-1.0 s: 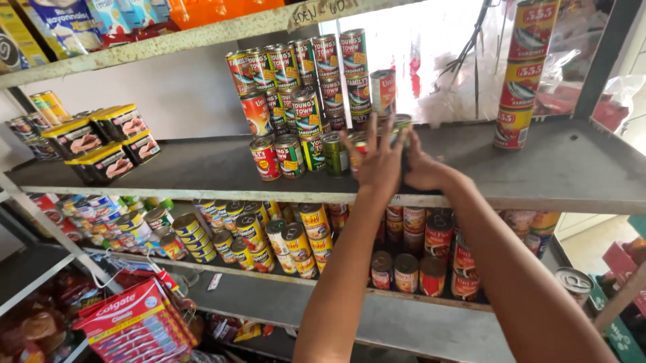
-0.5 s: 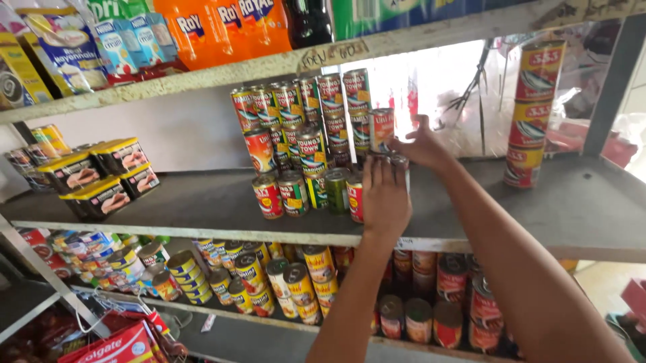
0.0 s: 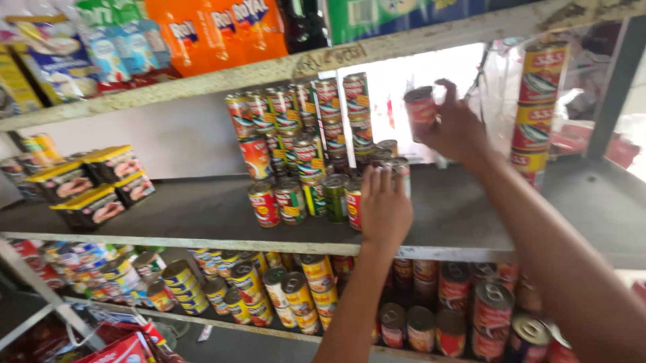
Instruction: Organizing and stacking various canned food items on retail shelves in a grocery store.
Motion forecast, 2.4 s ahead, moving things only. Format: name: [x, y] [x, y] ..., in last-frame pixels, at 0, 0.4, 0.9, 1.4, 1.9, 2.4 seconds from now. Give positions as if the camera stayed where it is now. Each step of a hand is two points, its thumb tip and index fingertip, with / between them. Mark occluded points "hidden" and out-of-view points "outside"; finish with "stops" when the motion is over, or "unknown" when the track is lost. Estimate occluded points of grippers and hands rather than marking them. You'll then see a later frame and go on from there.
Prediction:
red-orange Uni-Pak can: [421, 111] [492, 189] [504, 182] stops
green and white can: [401, 175] [401, 175] [414, 176] [450, 167] [450, 167] hidden
dark green can with white label panel: hidden hidden hidden hidden [389, 212] [340, 217]
left hand: [404, 190]/[400, 167] [401, 190]/[395, 166] [393, 194]/[392, 167] [397, 195]/[392, 153] [364, 207]/[358, 183] [321, 213]/[319, 186]
right hand: [419, 121]/[445, 82] [483, 191]/[491, 162] [412, 176]/[417, 163] [402, 198]/[396, 178] [396, 206]/[400, 188] [419, 160]/[419, 143]

